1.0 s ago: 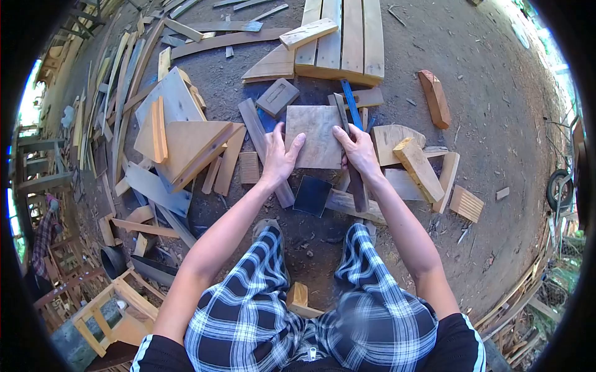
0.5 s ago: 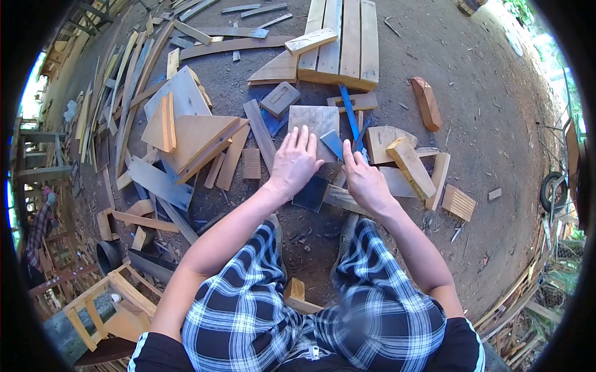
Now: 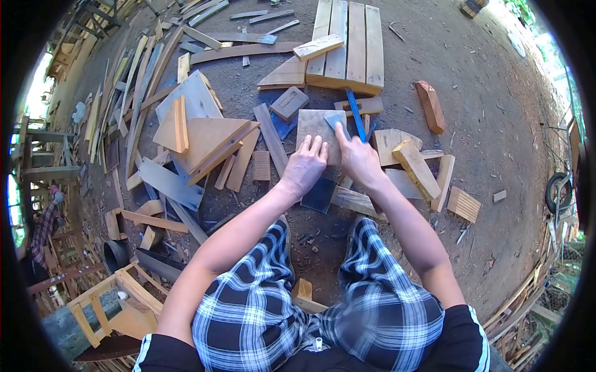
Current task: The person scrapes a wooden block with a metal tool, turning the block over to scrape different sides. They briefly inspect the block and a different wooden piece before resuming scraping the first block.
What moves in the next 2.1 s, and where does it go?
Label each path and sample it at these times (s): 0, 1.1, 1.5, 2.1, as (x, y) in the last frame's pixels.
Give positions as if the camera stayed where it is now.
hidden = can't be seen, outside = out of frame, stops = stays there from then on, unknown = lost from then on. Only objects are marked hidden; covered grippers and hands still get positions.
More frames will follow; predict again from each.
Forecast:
metal scraper with blue blade: (339, 126) (330, 130) (332, 139) (340, 124)

